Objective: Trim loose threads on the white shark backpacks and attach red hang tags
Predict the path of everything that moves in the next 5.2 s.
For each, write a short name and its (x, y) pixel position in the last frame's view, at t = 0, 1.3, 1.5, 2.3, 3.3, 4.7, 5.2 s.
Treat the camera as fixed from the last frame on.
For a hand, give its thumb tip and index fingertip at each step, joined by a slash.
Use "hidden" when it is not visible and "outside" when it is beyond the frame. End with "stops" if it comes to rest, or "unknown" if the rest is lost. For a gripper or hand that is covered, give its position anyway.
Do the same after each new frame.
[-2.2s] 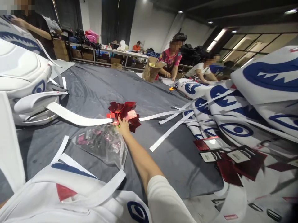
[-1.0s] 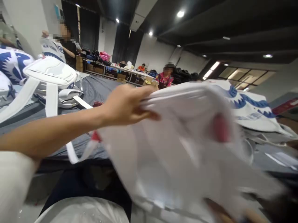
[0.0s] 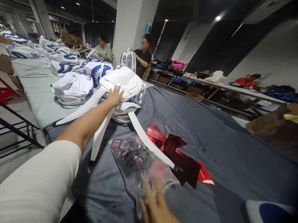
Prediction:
white shark backpack: (122, 85) (106, 161) (102, 165) (96, 167) (109, 178) (101, 156) (99, 157)
right hand: (145, 202)/(142, 180) (115, 204)/(122, 188) (108, 221)/(111, 197) outside outside (145, 211)/(143, 216) (145, 207)/(144, 214)

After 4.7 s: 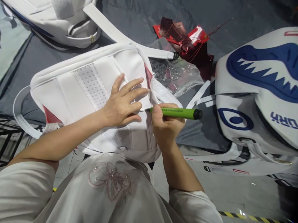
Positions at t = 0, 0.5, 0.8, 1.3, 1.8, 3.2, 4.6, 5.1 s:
white shark backpack: (95, 102) (94, 103) (95, 104) (101, 117) (84, 184) (118, 137) (120, 138) (119, 140)
green pen-shaped tool: (175, 113) (172, 110) (177, 107) (154, 126) (203, 211) (130, 126) (123, 126) (122, 127)
left hand: (143, 121)/(134, 109) (143, 120)/(135, 111) (144, 120)/(136, 110) (126, 103)/(123, 95) unknown
right hand: (154, 105)/(153, 109) (153, 103)/(153, 108) (153, 103)/(152, 108) (143, 117)/(144, 103) (136, 172)/(121, 156) (122, 129)/(119, 121) (114, 124)/(114, 118) (113, 124)/(113, 118)

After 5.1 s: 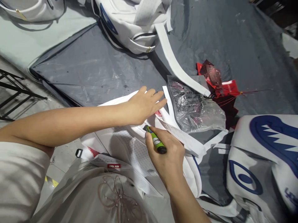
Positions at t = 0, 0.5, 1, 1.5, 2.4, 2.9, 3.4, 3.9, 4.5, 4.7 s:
white shark backpack: (137, 149) (138, 148) (140, 148) (149, 162) (150, 153) (148, 153) (144, 152) stops
green pen-shaped tool: (155, 139) (153, 137) (154, 137) (145, 134) (144, 131) (140, 128) (137, 126) (136, 125) (135, 126) (138, 127)
left hand: (143, 114)/(165, 100) (143, 113)/(164, 100) (143, 114)/(165, 100) (126, 112)/(159, 91) (122, 111)/(149, 85) (122, 111)/(149, 86) (122, 111)/(149, 86) (121, 111)/(150, 86) (121, 111)/(149, 87) (121, 112)/(148, 88)
right hand: (147, 132)/(147, 127) (146, 132)/(145, 127) (147, 132)/(145, 127) (139, 129)/(137, 122) (137, 128)/(138, 120) (132, 123)/(131, 119) (131, 122)/(131, 118) (130, 123)/(129, 119) (131, 124)/(129, 119) (127, 122)/(125, 117)

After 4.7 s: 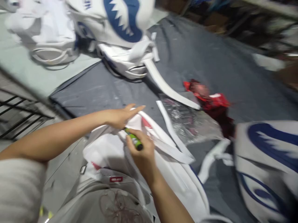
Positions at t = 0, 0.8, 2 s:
white shark backpack: (142, 164) (151, 158) (167, 197)
green pen-shaped tool: (134, 139) (182, 135) (225, 213)
left hand: (119, 127)/(140, 107) (128, 123)/(141, 107) (159, 136)/(156, 124)
right hand: (125, 136)/(122, 131) (187, 135)/(184, 128) (227, 185)/(217, 170)

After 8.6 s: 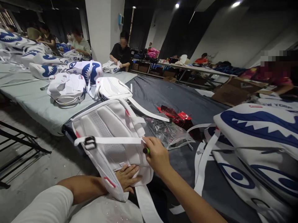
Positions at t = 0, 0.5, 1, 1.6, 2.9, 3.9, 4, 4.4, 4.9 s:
white shark backpack: (114, 146) (119, 142) (120, 140) (118, 131) (131, 154) (127, 140) (123, 135) (122, 137) (123, 136)
green pen-shaped tool: (146, 151) (133, 171) (131, 174) (123, 160) (160, 156) (166, 148) (169, 150) (162, 150) (161, 147)
left hand: (135, 189)/(141, 180) (127, 121)/(128, 116) (129, 128)/(129, 119) (131, 130)/(131, 123) (141, 148)/(139, 144) (141, 149)/(140, 150) (141, 147)/(140, 150) (142, 146)/(140, 149) (141, 144)/(140, 148)
right hand: (147, 149)/(139, 140) (138, 165)/(135, 164) (131, 170)/(130, 167) (119, 160)/(120, 160) (155, 153)/(158, 145) (158, 148)/(156, 145) (154, 147)/(156, 148) (149, 144)/(150, 146) (148, 143)/(149, 145)

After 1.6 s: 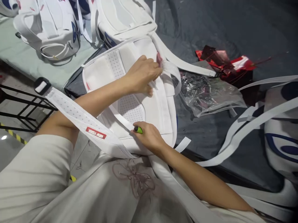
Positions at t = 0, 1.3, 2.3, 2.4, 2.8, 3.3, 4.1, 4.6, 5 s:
white shark backpack: (130, 96) (148, 126) (145, 110) (139, 104) (137, 106) (139, 104) (139, 102) (138, 103) (141, 109)
green pen-shaped tool: (138, 130) (191, 128) (218, 127) (222, 130) (204, 126) (202, 121) (203, 116) (197, 120) (209, 125)
left hand: (150, 94)/(152, 82) (165, 119)/(163, 114) (165, 121)/(164, 123) (165, 119)/(163, 123) (167, 117)/(163, 121) (167, 115)/(163, 119) (167, 115)/(164, 118) (168, 116)/(164, 119) (167, 118)/(162, 118)
right hand: (134, 130)/(134, 131) (184, 124)/(191, 113) (204, 127)/(195, 118) (193, 123)/(193, 121) (179, 116)/(180, 118) (178, 114)/(179, 117) (176, 113)/(178, 115) (177, 115)/(179, 116) (180, 118)/(181, 117)

